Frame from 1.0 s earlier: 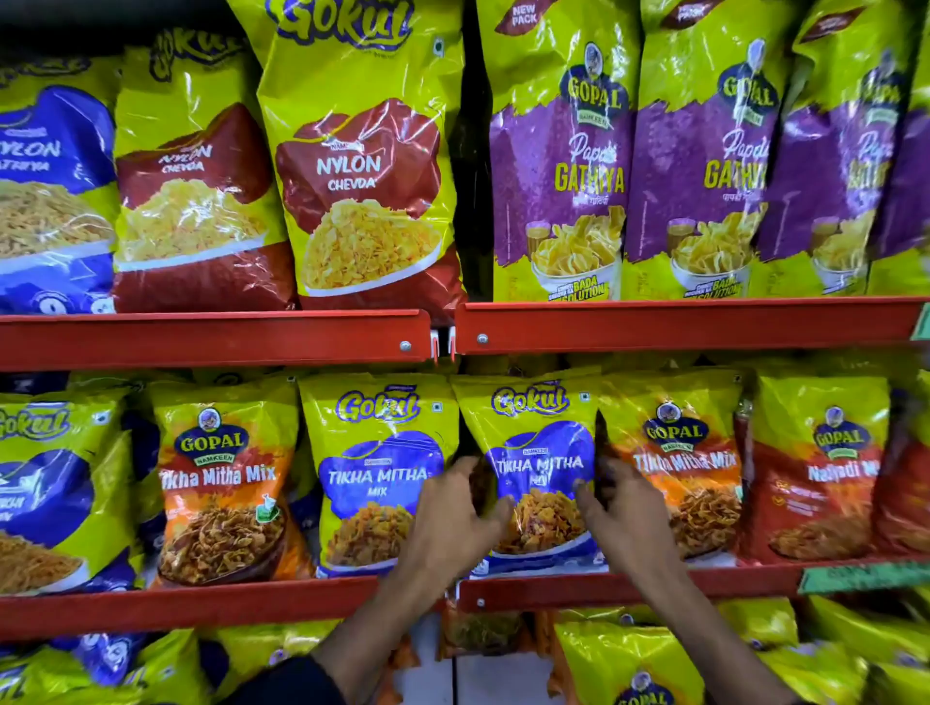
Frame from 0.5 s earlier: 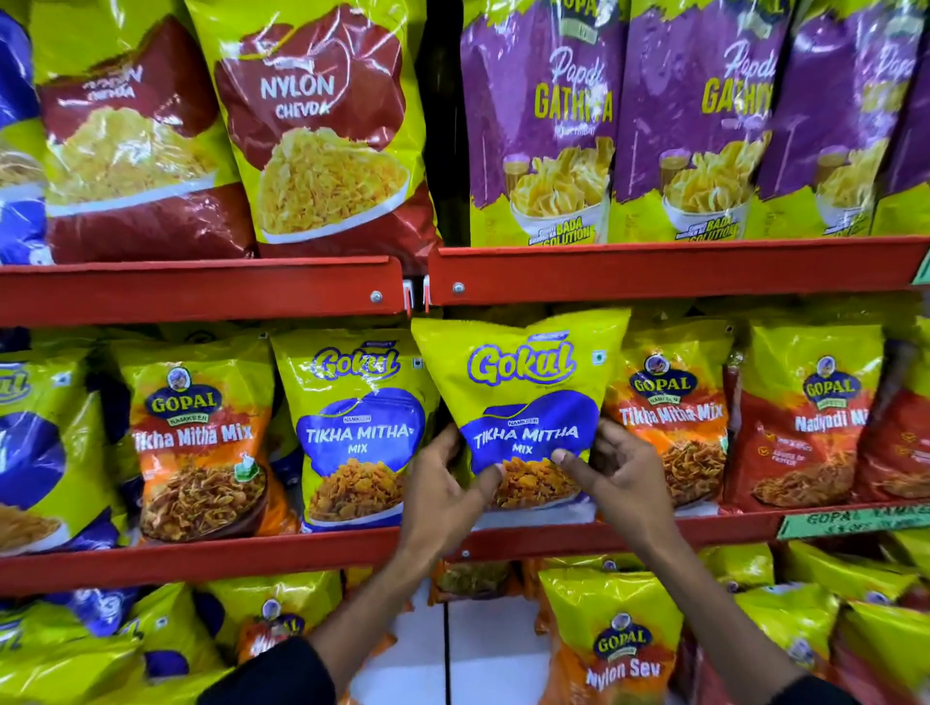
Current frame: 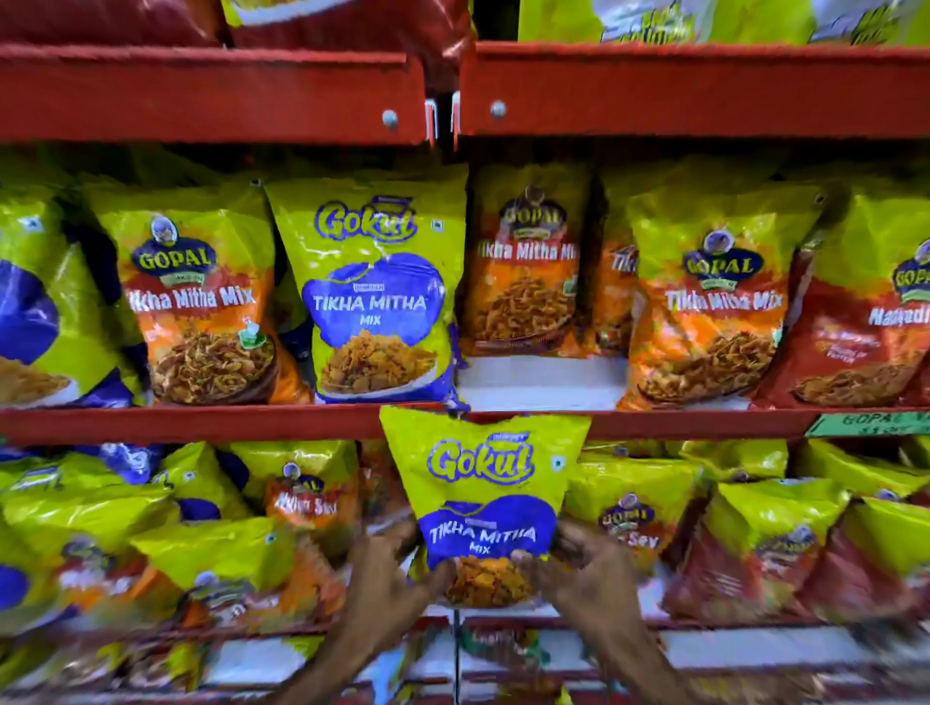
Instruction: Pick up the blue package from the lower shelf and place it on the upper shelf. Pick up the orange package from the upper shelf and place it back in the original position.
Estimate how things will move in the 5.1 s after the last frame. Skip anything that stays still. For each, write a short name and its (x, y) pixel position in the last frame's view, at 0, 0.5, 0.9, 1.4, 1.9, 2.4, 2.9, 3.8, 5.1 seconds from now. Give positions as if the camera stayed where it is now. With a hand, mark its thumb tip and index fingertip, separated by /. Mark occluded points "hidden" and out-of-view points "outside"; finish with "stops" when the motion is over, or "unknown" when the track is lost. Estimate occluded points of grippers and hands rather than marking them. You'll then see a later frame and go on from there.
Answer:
blue and green Gokul Tikha Mitha Mix packet: (484, 516) (468, 524) (469, 486) stops
orange and green Gopal Tikha Mitha Mix packet: (196, 295) (196, 295) (196, 295) (180, 291) (156, 302) (363, 304) (550, 298) stops
left hand: (455, 561)/(460, 521) (452, 539)/(450, 525) (415, 527)/(403, 467) (188, 363)/(140, 330) (169, 362)/(157, 342) (343, 399)/(321, 360) (533, 364)/(509, 343) (535, 336)/(521, 309) (528, 282)/(527, 221)
right hand: (514, 557)/(514, 529) (496, 536)/(496, 525) (495, 503)/(485, 467) (226, 375)/(268, 329) (194, 367)/(218, 324) (383, 405)/(413, 343) (570, 361)/(585, 319) (573, 330)/(593, 302) (576, 261)/(582, 209)

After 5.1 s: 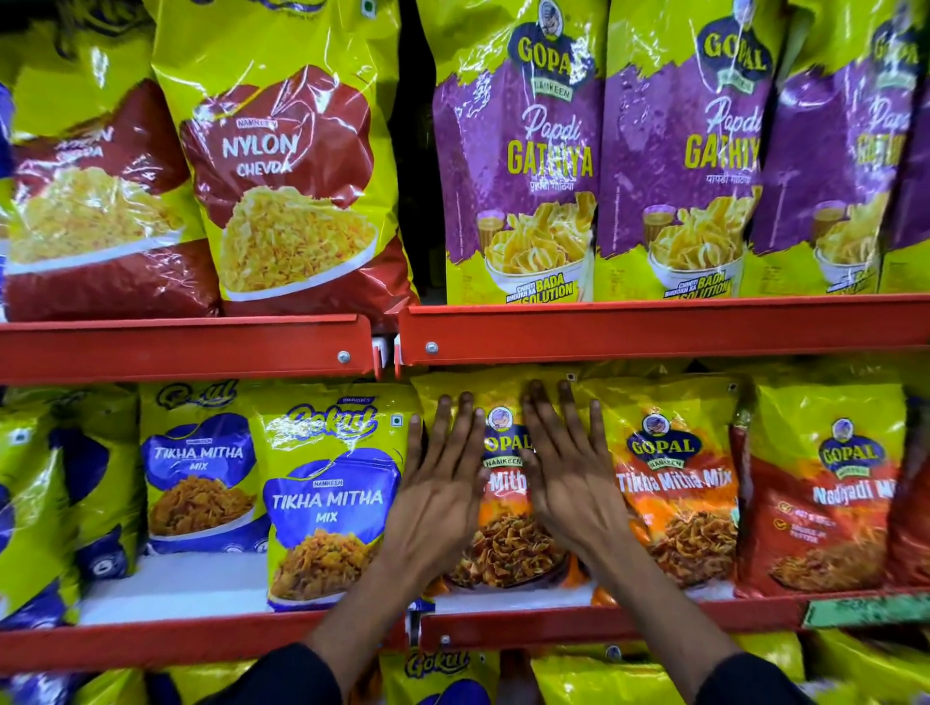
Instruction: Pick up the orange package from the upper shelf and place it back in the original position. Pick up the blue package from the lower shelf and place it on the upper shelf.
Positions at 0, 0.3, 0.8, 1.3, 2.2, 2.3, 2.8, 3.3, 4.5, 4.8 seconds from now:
blue and green Gokul Tikha Mitha Mix packet: (440, 683) (440, 683) (440, 683) (440, 683) outside outside outside (232, 553) (182, 506) (195, 506)
left hand: (484, 469)/(478, 413) (508, 498)/(497, 434) (533, 499)/(521, 434) (527, 503)/(510, 438) outside outside outside (176, 651)/(163, 617) (86, 434)/(99, 419) (85, 422)/(109, 408)
right hand: (525, 448)/(527, 400) (608, 421)/(611, 383) (643, 402)/(623, 373) (600, 422)/(607, 390) outside outside outside (231, 660)/(271, 577) (188, 414)/(202, 401) (230, 407)/(235, 406)

